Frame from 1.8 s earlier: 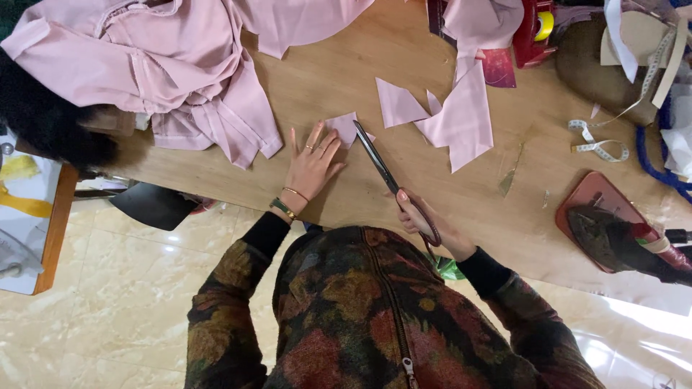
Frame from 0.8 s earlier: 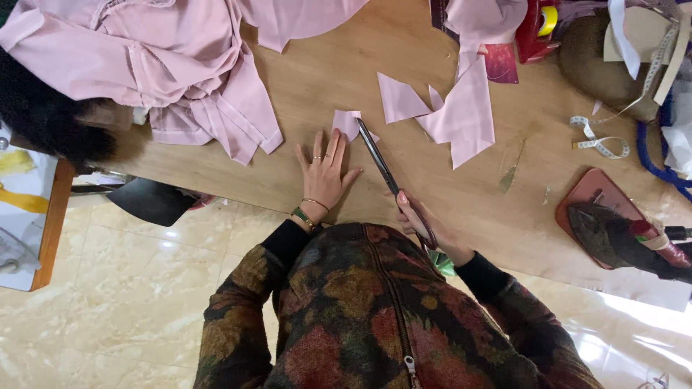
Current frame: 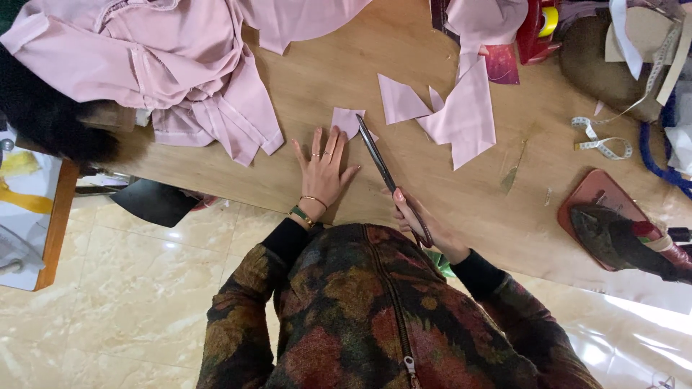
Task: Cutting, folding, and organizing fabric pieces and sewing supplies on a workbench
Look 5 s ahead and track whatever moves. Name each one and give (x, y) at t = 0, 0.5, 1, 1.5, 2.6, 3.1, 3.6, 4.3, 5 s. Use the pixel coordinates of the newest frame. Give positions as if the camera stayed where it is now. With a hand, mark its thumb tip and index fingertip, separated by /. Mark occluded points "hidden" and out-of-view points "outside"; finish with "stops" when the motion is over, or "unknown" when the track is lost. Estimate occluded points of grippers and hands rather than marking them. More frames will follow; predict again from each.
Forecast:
large tailor's scissors: (390, 183) (389, 181) (463, 164) (469, 161) stops
yellow tape roll: (548, 21) (548, 21) (548, 21) (548, 21) (492, 40) (407, 93) (397, 98) (379, 108) (390, 123)
left hand: (359, 168)/(345, 132) (359, 168)/(346, 133) (353, 163)/(340, 130) (350, 162)/(333, 130) (359, 140)/(349, 118) (402, 101)/(395, 77) (391, 109)/(382, 91) (378, 118)/(368, 97) (386, 128)/(377, 119)
right hand: (397, 185)/(391, 200) (392, 186)/(391, 193) (451, 191)/(470, 169) (501, 132)/(507, 132) (505, 42)/(506, 28) (419, 104)/(423, 75) (400, 107)/(406, 81) (386, 114)/(389, 89) (391, 132)/(398, 112)

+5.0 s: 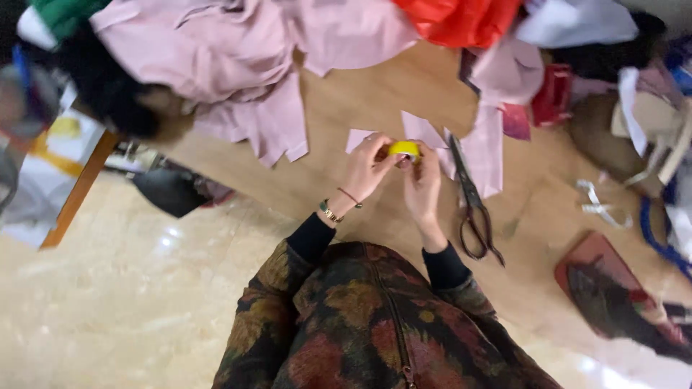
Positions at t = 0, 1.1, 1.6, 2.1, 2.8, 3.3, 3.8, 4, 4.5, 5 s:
yellow tape roll: (404, 151) (418, 171) (417, 170) (443, 150) (438, 152) (441, 156) (443, 162) (443, 163) (439, 164) (439, 170)
left hand: (400, 153)/(394, 144) (421, 169)/(422, 158) (421, 167)/(418, 159) (435, 150)/(438, 137) (430, 140)/(448, 132) (436, 154)/(441, 142) (441, 159)/(444, 151) (438, 160)/(441, 152) (434, 161)/(435, 162) (435, 165)/(436, 167)
right hand: (405, 158)/(414, 141) (420, 175)/(430, 162) (418, 171)/(429, 158) (451, 157)/(465, 136) (449, 166)/(451, 156) (470, 162)/(455, 151) (470, 161)/(449, 158) (471, 158)/(446, 154) (468, 157)/(444, 156) (464, 162)/(444, 162)

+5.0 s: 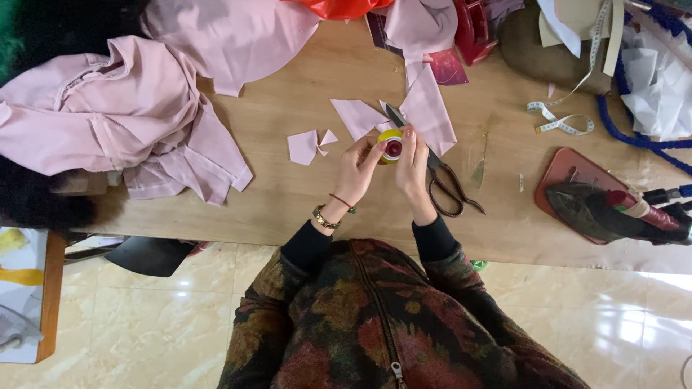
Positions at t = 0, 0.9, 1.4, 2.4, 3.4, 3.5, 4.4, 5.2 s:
yellow tape roll: (391, 145) (388, 142) (388, 141) (374, 135) (398, 157) (404, 161) (469, 195) (438, 168)
left hand: (383, 144)/(386, 144) (380, 141)/(384, 140) (381, 140)/(384, 138) (379, 138)/(374, 133) (405, 164)/(399, 158) (411, 169)/(404, 161) (475, 201)/(467, 193) (444, 172)/(433, 164)
right hand: (409, 131)/(392, 136) (398, 119)/(383, 130) (404, 119)/(388, 129) (392, 132)/(384, 128) (418, 152)/(406, 150) (424, 157)/(413, 154) (603, 206)/(622, 211) (661, 205)/(668, 220)

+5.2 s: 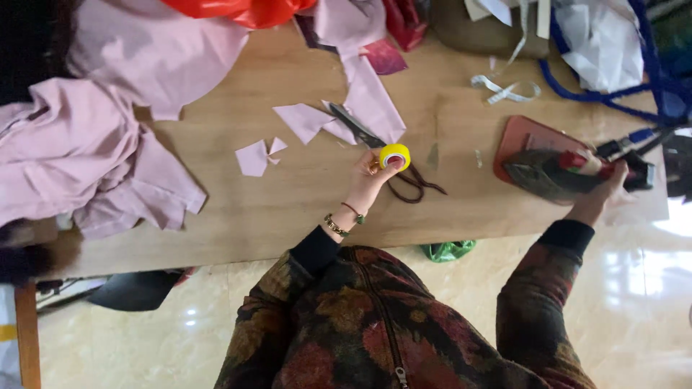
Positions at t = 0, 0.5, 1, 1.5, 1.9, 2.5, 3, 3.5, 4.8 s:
yellow tape roll: (395, 159) (355, 156) (299, 160) (284, 168) (274, 162) (275, 159) (276, 160) (274, 164) (274, 152)
left hand: (400, 162)/(390, 156) (365, 161)/(355, 151) (309, 165)/(297, 153) (297, 169)/(289, 160) (282, 168)/(270, 155) (277, 167)/(268, 155) (266, 159)/(271, 149) (244, 167)/(262, 165) (269, 154)/(278, 149)
right hand: (625, 158)/(635, 172) (362, 146)/(354, 145) (305, 146)/(303, 154) (282, 153)/(284, 167) (282, 150)/(279, 150) (281, 163)/(275, 148) (279, 148)/(272, 157) (283, 144)/(274, 148) (281, 139)/(274, 143)

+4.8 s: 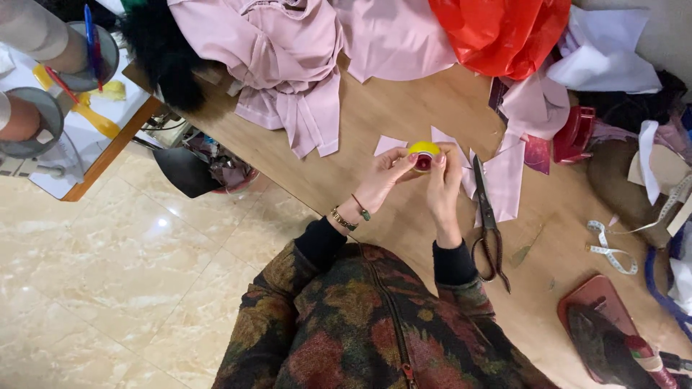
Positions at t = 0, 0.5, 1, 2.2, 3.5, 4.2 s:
yellow tape roll: (423, 156) (418, 154) (416, 147) (412, 143) (348, 179) (325, 197)
left hand: (419, 154)/(422, 155) (413, 149)/(416, 154) (405, 139)/(414, 143) (404, 146)/(407, 136) (358, 179)/(347, 168) (330, 189)/(329, 178)
right hand: (442, 151)/(428, 150) (440, 148)/(420, 152) (433, 136)/(421, 135) (409, 155)/(420, 139) (368, 166)/(359, 149) (342, 180)/(334, 165)

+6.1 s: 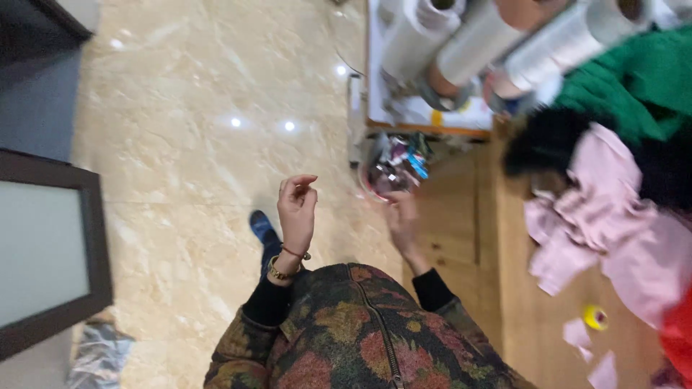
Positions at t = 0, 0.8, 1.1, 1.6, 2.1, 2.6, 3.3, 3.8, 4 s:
left hand: (311, 194)/(314, 179) outside outside outside outside outside outside outside outside
right hand: (390, 205)/(387, 196) (294, 48)/(294, 46) outside outside outside outside outside outside outside

